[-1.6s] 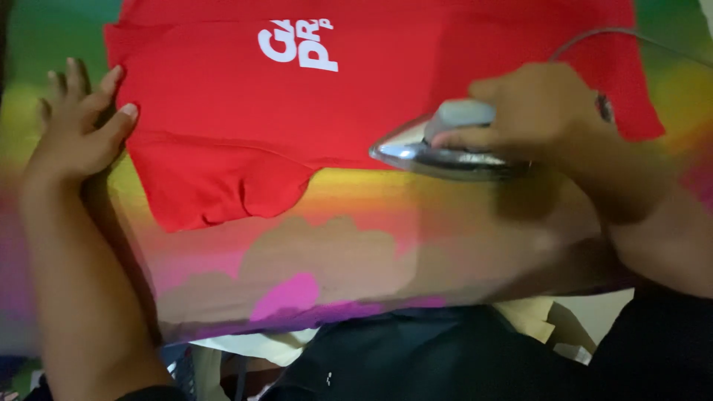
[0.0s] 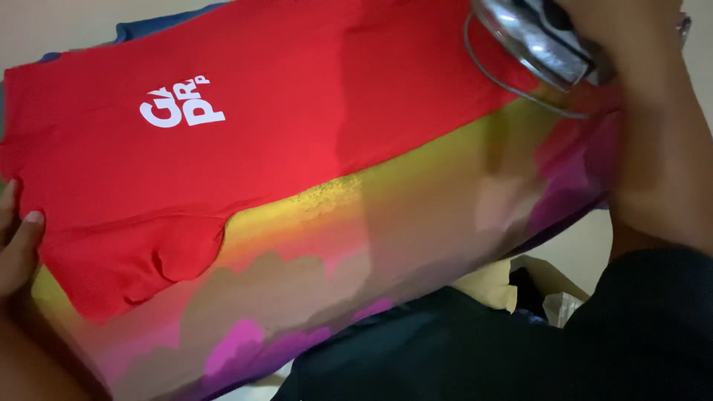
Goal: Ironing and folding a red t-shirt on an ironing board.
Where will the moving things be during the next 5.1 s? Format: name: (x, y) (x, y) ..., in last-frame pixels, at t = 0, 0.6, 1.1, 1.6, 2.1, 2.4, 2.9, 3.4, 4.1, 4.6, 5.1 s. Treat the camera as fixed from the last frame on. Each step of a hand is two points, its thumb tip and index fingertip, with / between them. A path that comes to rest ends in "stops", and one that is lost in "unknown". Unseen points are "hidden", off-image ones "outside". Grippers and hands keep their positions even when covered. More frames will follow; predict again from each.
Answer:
silver clothes iron: hidden (428, 67) (541, 17) hidden hidden hidden hidden hidden hidden hidden hidden
red t-shirt: (262, 117) (262, 117) (262, 117) (262, 117) (260, 111) (285, 85) (230, 94) (245, 96) (240, 103) (237, 110) (250, 105)
left hand: (34, 215)/(15, 186) (41, 214)/(23, 185) (29, 217)/(5, 186) (62, 242)/(52, 275) (40, 243)/(47, 244) (12, 166)/(21, 184) (84, 187)/(53, 243) (94, 202)/(94, 213) (130, 256)/(116, 283) (148, 294)/(114, 314) (141, 277)/(124, 292)

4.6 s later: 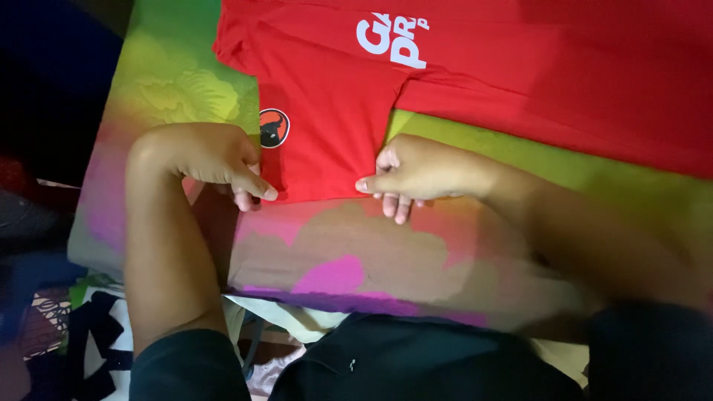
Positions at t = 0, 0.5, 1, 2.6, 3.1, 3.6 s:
red t-shirt: (457, 72) (456, 72) (454, 65) (453, 61) stops
left hand: (281, 196)/(248, 197) (273, 178)/(255, 183) (274, 177)/(255, 189) (236, 70)/(221, 100) (242, 51)/(222, 83) (212, 44)/(205, 64)
right hand: (361, 187)/(380, 198) (367, 131)/(376, 132) (360, 168)/(378, 161) (680, 51)/outside unknown

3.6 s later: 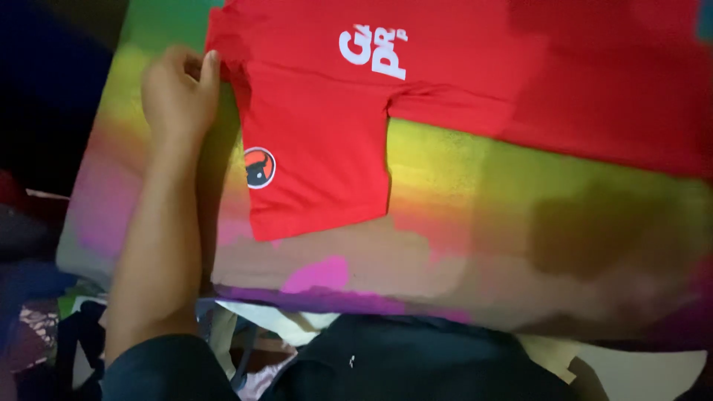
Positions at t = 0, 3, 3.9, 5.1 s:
silver clothes iron: hidden (602, 118) (330, 136) (317, 237)
red t-shirt: (440, 72) (419, 67) stops
left hand: (212, 55)/(205, 73) (350, 109)/(346, 71) (247, 84)/(252, 82) (239, 79)/(221, 36)
right hand: (620, 112)/(658, 87) (583, 92)/(627, 90) (296, 121)/(330, 90) (296, 252)/(320, 210)

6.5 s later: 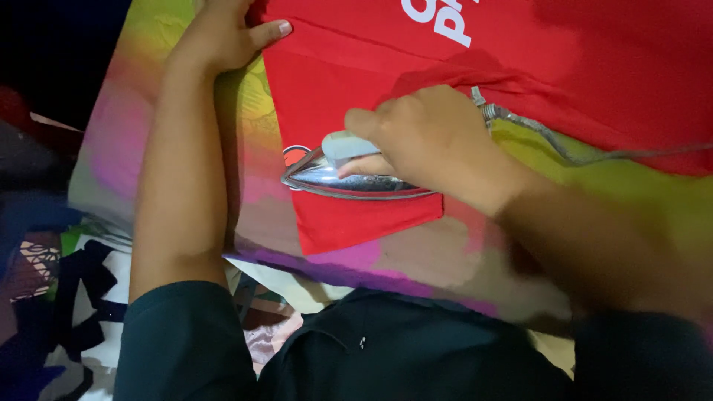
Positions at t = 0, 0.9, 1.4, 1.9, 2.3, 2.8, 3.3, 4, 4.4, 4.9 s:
silver clothes iron: (365, 169) (418, 140) (482, 141) (455, 167) (385, 113) (350, 159) (398, 241) (491, 148) (517, 177) (390, 128)
left hand: (283, 27)/(265, 12) (283, 41)/outside (281, 40)/outside (275, 31)/outside (283, 41)/outside (277, 35)/outside (272, 37)/outside (269, 39)/outside (267, 36)/outside (283, 39)/outside
right hand: (345, 181)/(380, 135) (399, 126)/(442, 99) (464, 130)/(507, 120) (436, 165)/(467, 147) (357, 83)/(390, 64) (320, 152)/(354, 128) (394, 262)/(408, 224) (478, 141)/(504, 130) (509, 174)/(532, 155) (371, 99)/(402, 79)

